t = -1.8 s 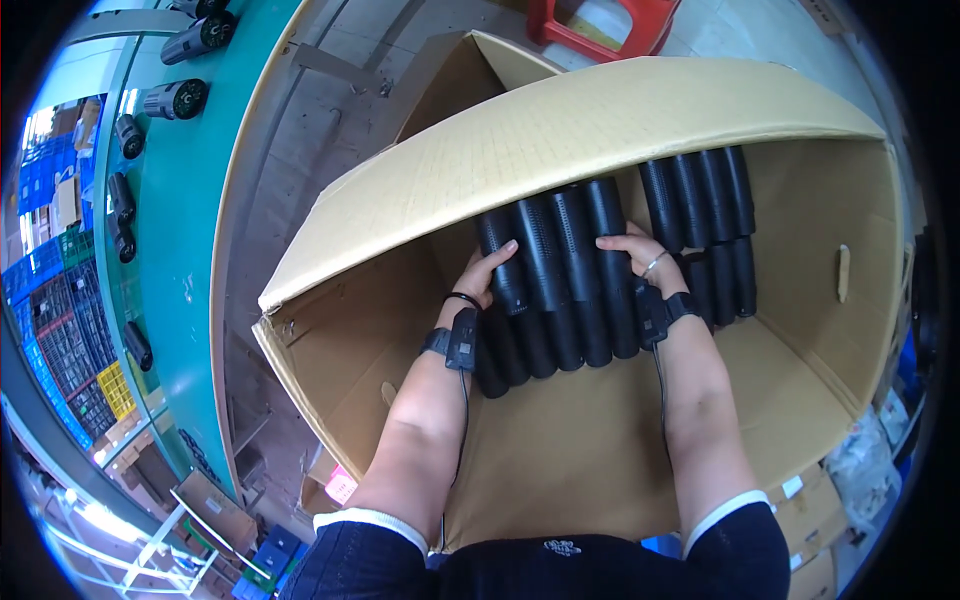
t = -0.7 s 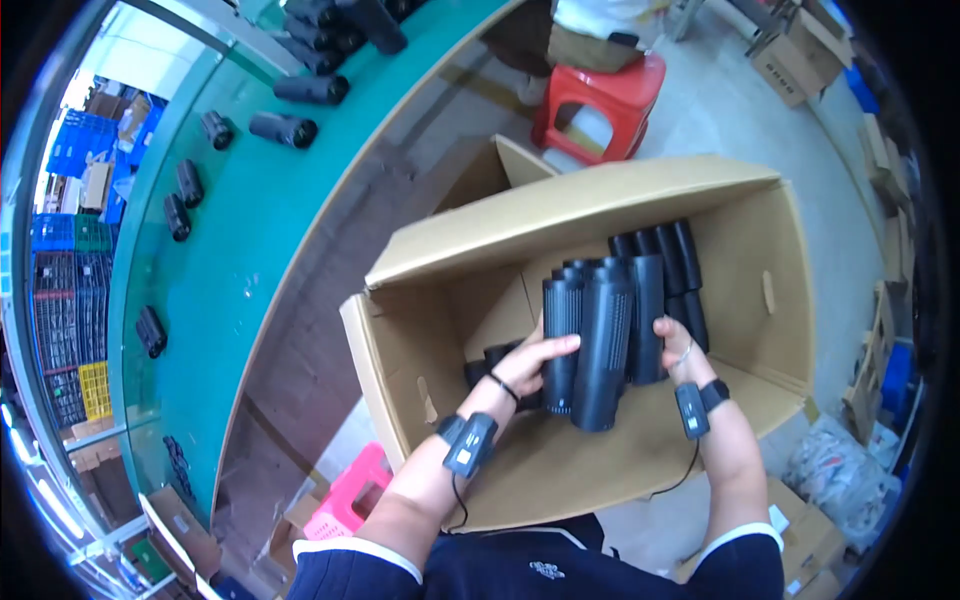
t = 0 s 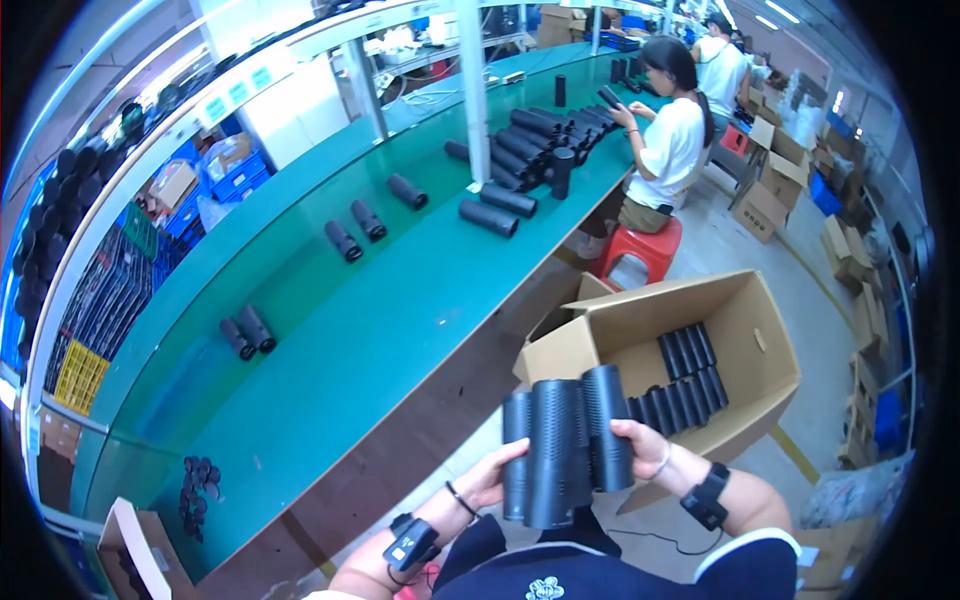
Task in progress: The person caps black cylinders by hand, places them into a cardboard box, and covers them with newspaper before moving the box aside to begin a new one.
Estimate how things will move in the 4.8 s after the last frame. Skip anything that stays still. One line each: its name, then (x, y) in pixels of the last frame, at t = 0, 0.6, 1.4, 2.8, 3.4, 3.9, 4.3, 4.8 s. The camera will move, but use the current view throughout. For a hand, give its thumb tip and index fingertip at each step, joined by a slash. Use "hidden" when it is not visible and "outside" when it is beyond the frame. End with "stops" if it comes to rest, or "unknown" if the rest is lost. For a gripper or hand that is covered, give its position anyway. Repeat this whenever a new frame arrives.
bunch of black cylinders: (564, 446) (341, 413) (286, 384) hidden hidden hidden hidden hidden
black cylinder: hidden hidden hidden (175, 392) (191, 453) (186, 458) (184, 458) (145, 458)
left hand: (525, 439)/(550, 436) (308, 427)/(327, 420) (260, 396)/(278, 396) (242, 407)/(221, 396) (236, 446)/(227, 440) (229, 449)/(226, 437) (232, 450)/(228, 437) (179, 467)/(187, 456)
right hand: (614, 421)/(587, 427) (356, 380)/(349, 392) (292, 354)/(292, 366) (269, 370)/(266, 367) (228, 433)/(224, 434) (225, 443)/(222, 437) (229, 441)/(228, 436) (230, 465)/(214, 445)

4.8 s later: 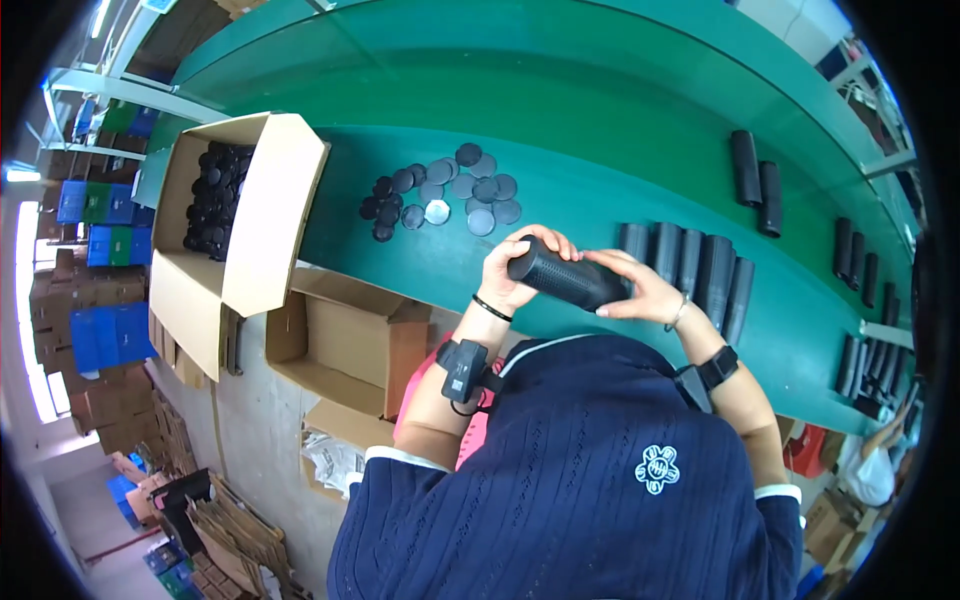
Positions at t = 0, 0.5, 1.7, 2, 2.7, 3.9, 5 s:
black cylinder: (567, 274) (693, 166) (717, 168) stops
black cylinder: (633, 255) (624, 268) (594, 254) (587, 246) (616, 224) (748, 165) (748, 165)
black cylinder: (665, 262) (665, 262) (665, 262) (665, 262) (665, 262) (603, 227) (607, 249)
left hand: (524, 244)/(555, 244) (634, 258)/(605, 216) (583, 261)/(600, 240) (533, 229)/(575, 229) (629, 259)/(624, 208) (611, 253)/(600, 205) (598, 253)/(591, 215)
right hand: (603, 316)/(589, 253) (693, 181)/(710, 154) (613, 283)/(613, 232) (605, 303)/(599, 243) (596, 269)/(590, 238) (623, 213)/(613, 207) (603, 234)/(592, 228)

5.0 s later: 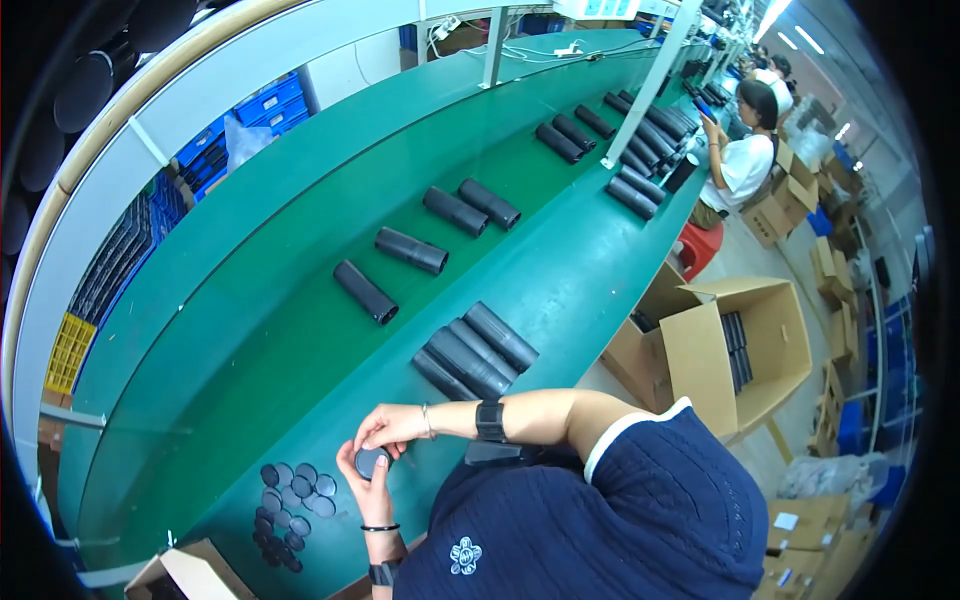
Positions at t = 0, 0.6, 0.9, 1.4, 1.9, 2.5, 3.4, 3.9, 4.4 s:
black cylinder: (372, 463) (331, 444) (308, 324) (318, 333) stops
black cylinder: (447, 381) (447, 381) (447, 381) (447, 381) (419, 424) (405, 443) (414, 472) (432, 469) (395, 507)
round black cap: hidden hidden hidden hidden (378, 420) (367, 447) (385, 456) (409, 466) (326, 483)
left hand: (380, 459)/(351, 442) (282, 462)/(290, 438) (315, 468)/(323, 454) (362, 446)/(365, 436) (416, 429)/(377, 410) (381, 449)/(371, 429) (412, 461)/(397, 444) (433, 476)/(413, 471) (381, 510)/(358, 498)
right hand: (367, 448)/(359, 450) (380, 452)/(334, 415) (322, 361)/(310, 329) (449, 338)/(449, 296) (424, 425)/(391, 389) (385, 435)/(365, 428) (402, 447)/(380, 440) (421, 462)/(404, 461) (334, 450)/(318, 443)

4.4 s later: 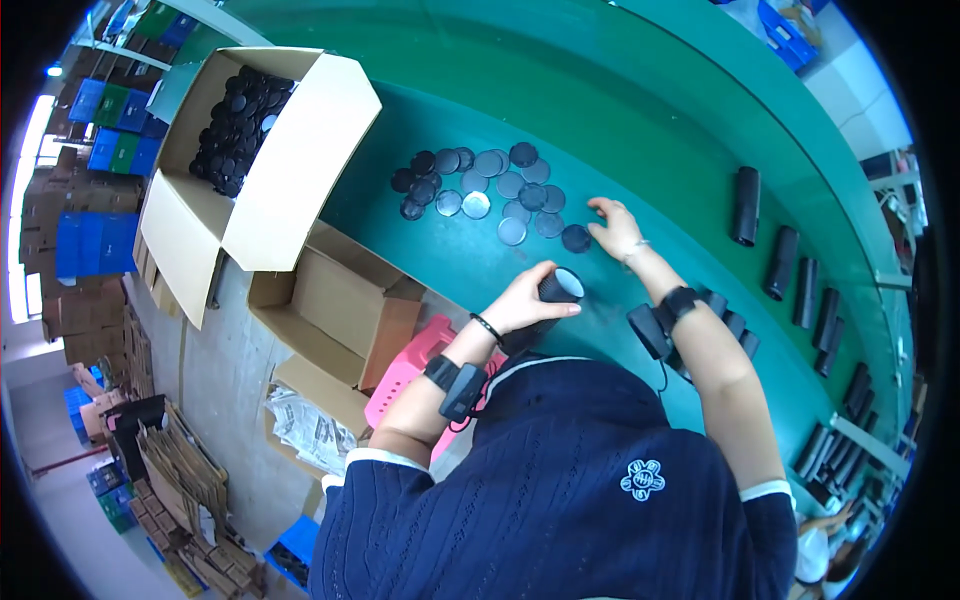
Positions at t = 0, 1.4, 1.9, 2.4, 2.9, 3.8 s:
black cylinder: (543, 307) (600, 282) (605, 289) (592, 283) (590, 285) (585, 289)
round black cap: (533, 196) (662, 274) (625, 286) (648, 279) (620, 285) (615, 292)
left hand: (576, 312)/(565, 276) (609, 312)/(609, 262) (616, 316)/(620, 267) (603, 312)/(612, 262) (618, 316)/(616, 265) (618, 305)/(616, 272)
right hand: (592, 228)/(588, 207) (680, 289)/(661, 245) (624, 314)/(619, 267) (649, 302)/(647, 260) (624, 311)/(620, 265) (618, 310)/(613, 272)

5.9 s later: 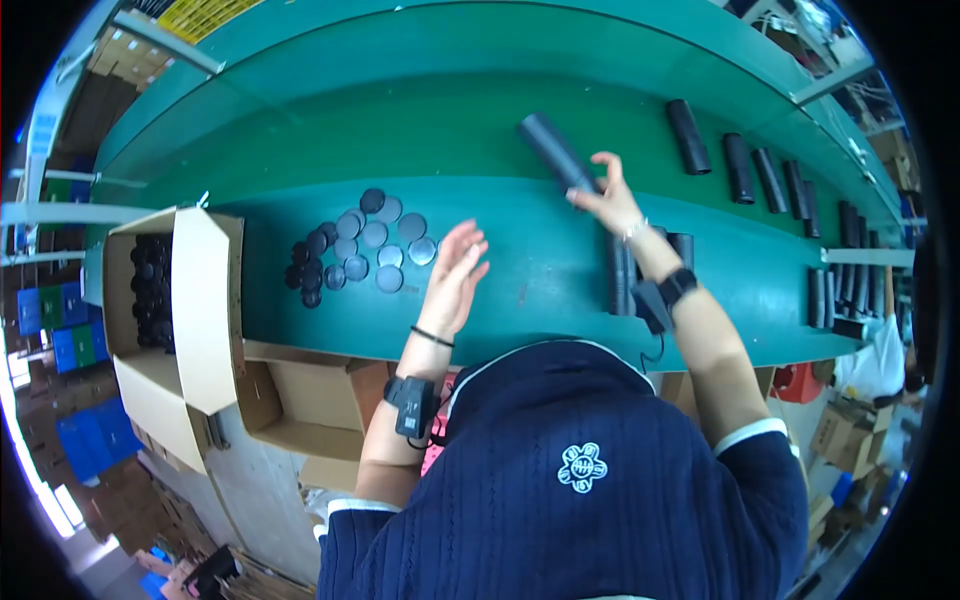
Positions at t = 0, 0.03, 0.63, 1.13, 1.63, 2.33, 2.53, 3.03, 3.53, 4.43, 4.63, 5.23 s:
black cylinder: (558, 156) (574, 140) (712, 131) stops
black cylinder: (621, 273) (621, 273) (592, 274) (531, 287) (513, 276) (642, 124) stops
black cylinder: (639, 268) (639, 268) (639, 268) (639, 268) (639, 268) (639, 268) (637, 272) (520, 277) (503, 258) (589, 125) stops
black cylinder: (681, 264) (681, 264) (681, 264) (681, 264) (681, 264) (681, 264) (681, 264) (681, 264) (681, 264) (645, 275) (562, 276) (523, 279)
left hand: (478, 245)/(468, 219) (479, 251)/(473, 227) (537, 277)/(535, 254) (536, 312)/(524, 260) (512, 280)/(510, 245) (465, 267)/(471, 254) (494, 263)/(500, 252) (534, 306)/(523, 255) (514, 265)/(506, 236) (528, 263)/(530, 248) (565, 281)/(549, 237) (534, 279)/(528, 250)
right hand: (573, 197)/(595, 159) (583, 178)/(605, 150) (574, 250)/(585, 205) (538, 277)/(525, 266) (537, 266)/(525, 243) (618, 166)/(627, 135) (622, 264)/(633, 204) (549, 268)/(531, 252) (530, 275)/(519, 233) (629, 275)/(657, 234) (565, 291)/(571, 238) (541, 269)/(526, 244)

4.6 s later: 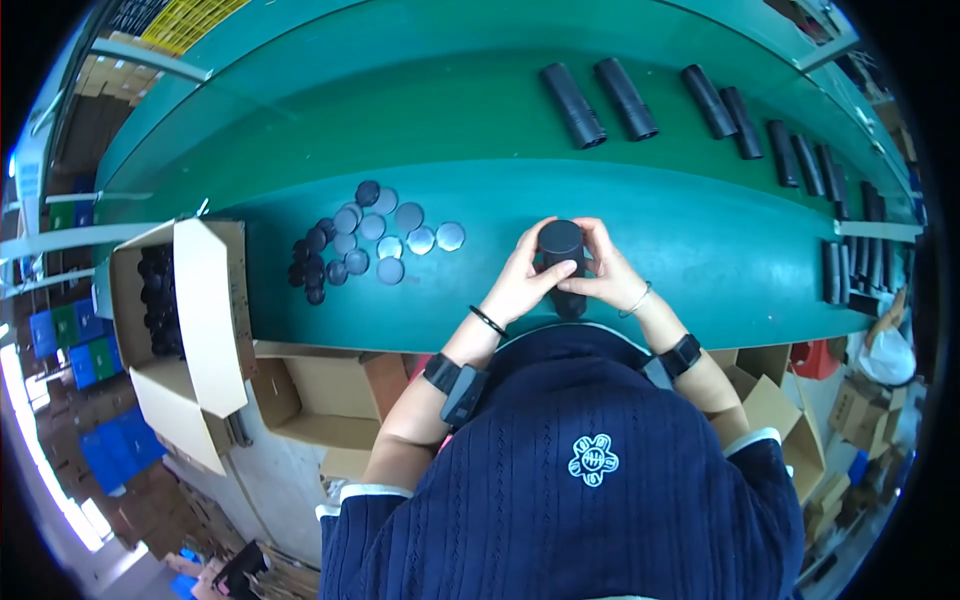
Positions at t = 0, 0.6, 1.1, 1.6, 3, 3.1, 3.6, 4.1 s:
black cylinder: (564, 267) (526, 271) (498, 225) (512, 97) (515, 83) stops
left hand: (570, 269)/(551, 222) (536, 269)/(528, 238) (476, 219)/(470, 196) (422, 249)/(425, 237) (779, 467)/(775, 470) (777, 470)/(773, 473) (752, 462)/(750, 461) (753, 470)/(751, 468)
right hand: (570, 279)/(574, 221) (542, 259)/(525, 232) (522, 261)/(515, 195) (526, 136)/(524, 99) (726, 554)/(740, 545) (723, 565)/(739, 553) (766, 489)/(766, 488) (740, 433)/(741, 427)

